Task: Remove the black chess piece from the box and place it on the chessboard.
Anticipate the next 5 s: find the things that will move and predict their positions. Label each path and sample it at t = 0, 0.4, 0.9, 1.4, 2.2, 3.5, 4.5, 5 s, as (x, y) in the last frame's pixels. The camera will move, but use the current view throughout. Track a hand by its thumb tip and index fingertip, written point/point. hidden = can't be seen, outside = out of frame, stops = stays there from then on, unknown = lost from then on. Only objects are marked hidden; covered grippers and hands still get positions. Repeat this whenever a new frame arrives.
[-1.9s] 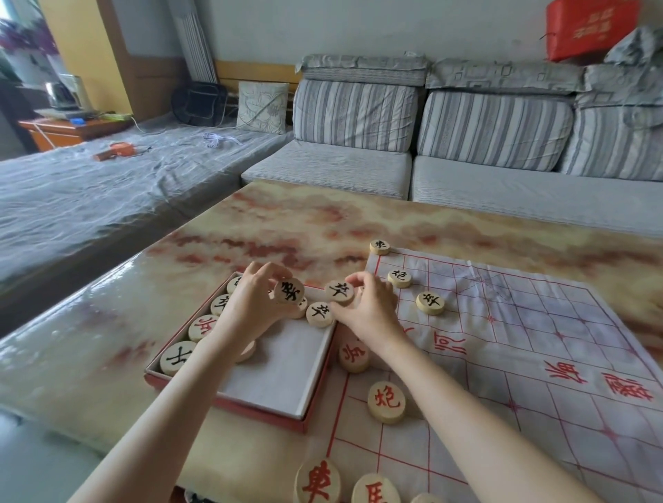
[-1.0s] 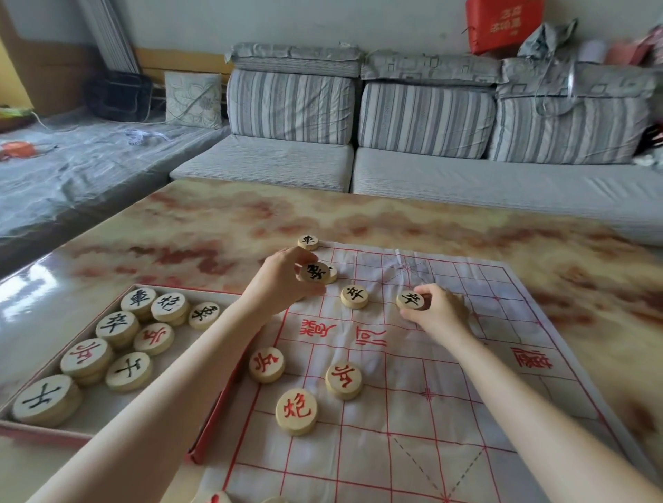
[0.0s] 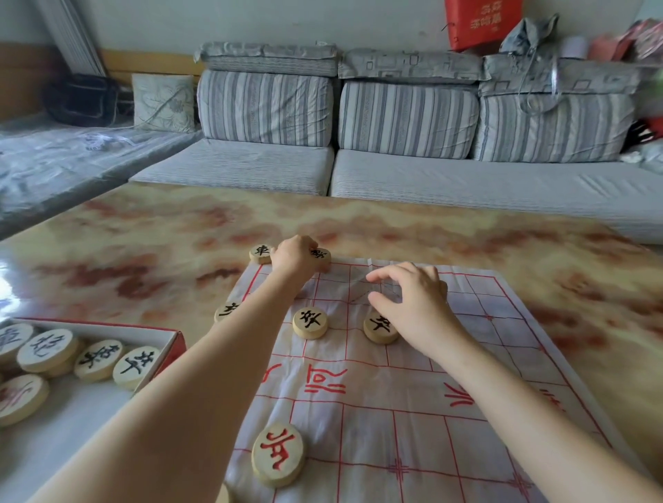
black elephant chess piece: (99, 359) (99, 359) (99, 359) (100, 359) (197, 315) (434, 268) stops
black soldier chess piece: (137, 366) (137, 366) (137, 366) (137, 362) (395, 323) (462, 337) stops
left hand: (328, 264)/(314, 244) (296, 261)/(297, 246) (84, 351)/(101, 325) (117, 365)/(109, 325) (215, 325)/(209, 286) (446, 270)/(424, 250) (329, 303)/(336, 293) (56, 378)/(70, 360)
right hand: (370, 285)/(366, 272) (337, 306)/(331, 291) (148, 371)/(149, 342) (130, 369)/(150, 336) (369, 336)/(387, 307) (512, 330)/(504, 322) (436, 338)/(429, 321) (178, 386)/(179, 362)

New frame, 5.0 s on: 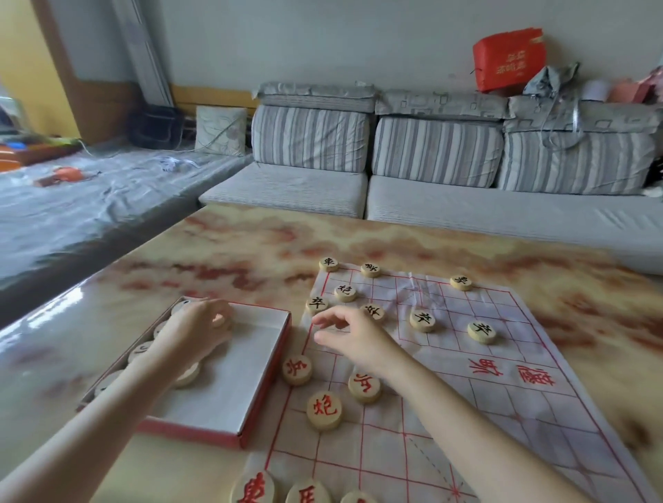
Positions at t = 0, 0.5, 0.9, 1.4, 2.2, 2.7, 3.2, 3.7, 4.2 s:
red soldier chess piece: (202, 344) (209, 344) (183, 316) (163, 330) (338, 316) (396, 329) (411, 326) (408, 330) (456, 400)
black advisor chess piece: (186, 372) (186, 372) (186, 372) (187, 370) (422, 339) (457, 309) (441, 274) (437, 279) (437, 280)
left hand: (227, 332)/(232, 323) (217, 349)/(205, 322) (205, 319)/(186, 298) (182, 339)/(171, 315) (356, 332)/(343, 302) (414, 344)/(401, 313) (428, 339)/(416, 311) (426, 343)/(414, 315) (480, 423)/(463, 382)
right hand: (312, 336)/(308, 324) (274, 352)/(271, 342) (213, 366)/(212, 343) (173, 381)/(195, 351) (410, 356)/(420, 327) (446, 318)/(459, 301) (431, 279)/(444, 268) (428, 282)/(441, 267) (468, 332)/(464, 318)

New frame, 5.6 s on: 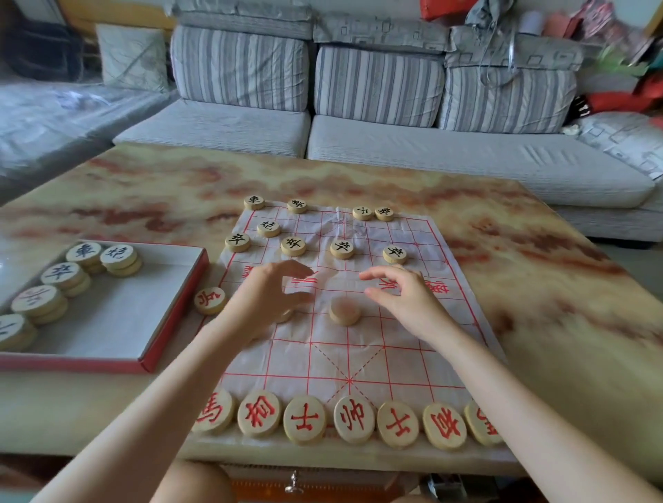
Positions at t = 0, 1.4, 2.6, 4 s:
black cannon chess piece: (118, 255) (105, 264) (121, 257) (359, 229)
black horse chess piece: hidden (121, 268) (193, 252) (409, 211)
left hand: (313, 296)/(312, 271) (124, 277)/(112, 251) (144, 275)/(125, 238) (371, 243)/(361, 219)
right hand: (363, 287)/(356, 276) (147, 282)/(143, 271) (182, 264)/(194, 237) (401, 213)/(416, 204)

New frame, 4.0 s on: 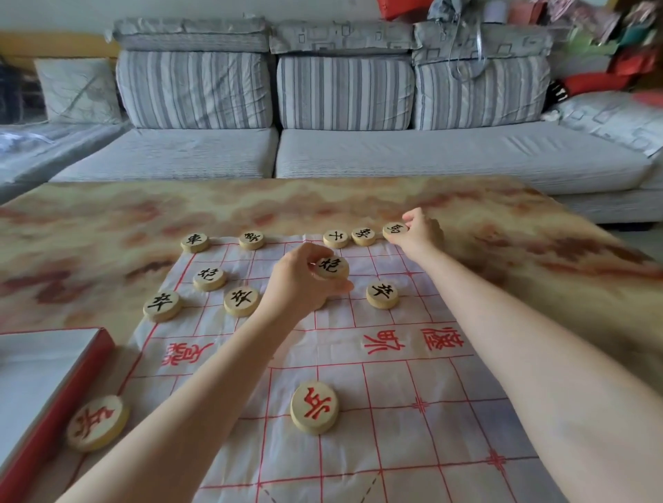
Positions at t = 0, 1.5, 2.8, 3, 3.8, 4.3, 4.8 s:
black cannon chess piece: (330, 268) (401, 265) stops
left hand: (350, 285)/(332, 253) (331, 264)/(329, 250) outside outside outside outside outside
right hand: (387, 234)/(403, 220) (383, 261)/(372, 248) (28, 384)/(20, 371) outside outside outside/(1, 377) (35, 371)/(57, 303)

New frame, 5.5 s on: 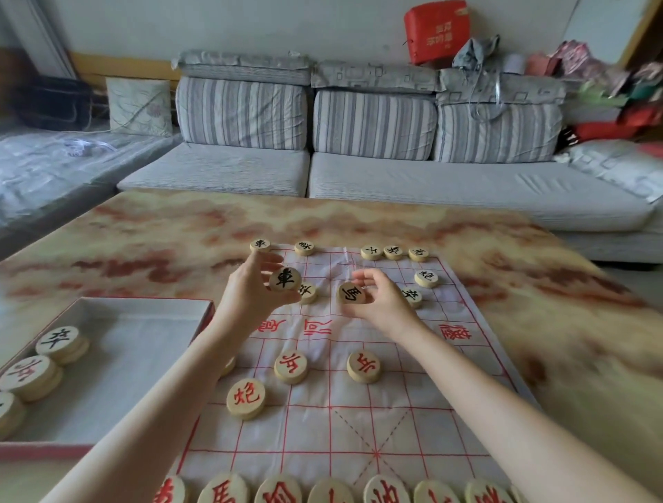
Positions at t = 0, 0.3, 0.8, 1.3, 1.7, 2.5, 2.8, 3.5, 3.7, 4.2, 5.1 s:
black chariot chess piece: (285, 280) (327, 281) (356, 287) (279, 255) (267, 255) (265, 259) (325, 253) (436, 247) (437, 248) (438, 252) (440, 253)
black horse chess piece: (352, 294) (405, 299) (429, 297) (350, 266) (292, 244) (284, 248) stops
left hand: (302, 297)/(282, 260) (340, 299)/(320, 267) (369, 303)/(352, 270) (293, 271)/(276, 244) (280, 267)/(263, 242) (279, 271)/(262, 246) (335, 266)/(322, 241) (441, 253)/(435, 234) (443, 256)/(437, 237) (448, 260)/(437, 241) (333, 258)/(341, 250)
right hand: (337, 309)/(351, 276) (391, 308)/(404, 280) (415, 307)/(430, 280) (339, 278)/(350, 251) (286, 251)/(294, 232) (288, 246)/(292, 229) (362, 262)/(354, 253) (475, 287)/(469, 276) (465, 285)/(462, 276) (462, 285)/(463, 275) (419, 285)/(423, 271)

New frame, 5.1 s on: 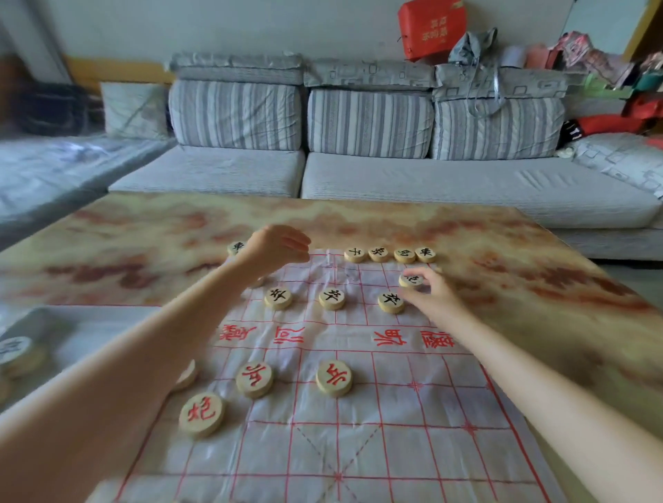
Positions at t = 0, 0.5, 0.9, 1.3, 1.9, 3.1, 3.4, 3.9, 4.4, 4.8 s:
black soldier chess piece: (10, 349) outside outside outside outside (101, 314) (187, 304) (261, 290) (260, 285) (310, 288)
black general chess piece: hidden hidden hidden outside (1, 365) (198, 314) (275, 295) (328, 245) (329, 252) (328, 252)
left hand: (299, 262)/(306, 253) (70, 341)/(81, 319) (19, 360)/(25, 334) (11, 337)/outside outside (145, 330)/(126, 284) (218, 320)/(204, 281) (286, 303)/(265, 276) (283, 298)/(266, 271) (329, 302)/(311, 273)
right hand: (393, 289)/(398, 273) (188, 334)/(194, 314) (129, 359)/(135, 340) (91, 358)/(87, 339) (8, 379)/(9, 334) (186, 334)/(202, 296) (265, 314)/(277, 280) (320, 254)/(331, 236) (319, 255)/(333, 241) (374, 260)/(365, 249)

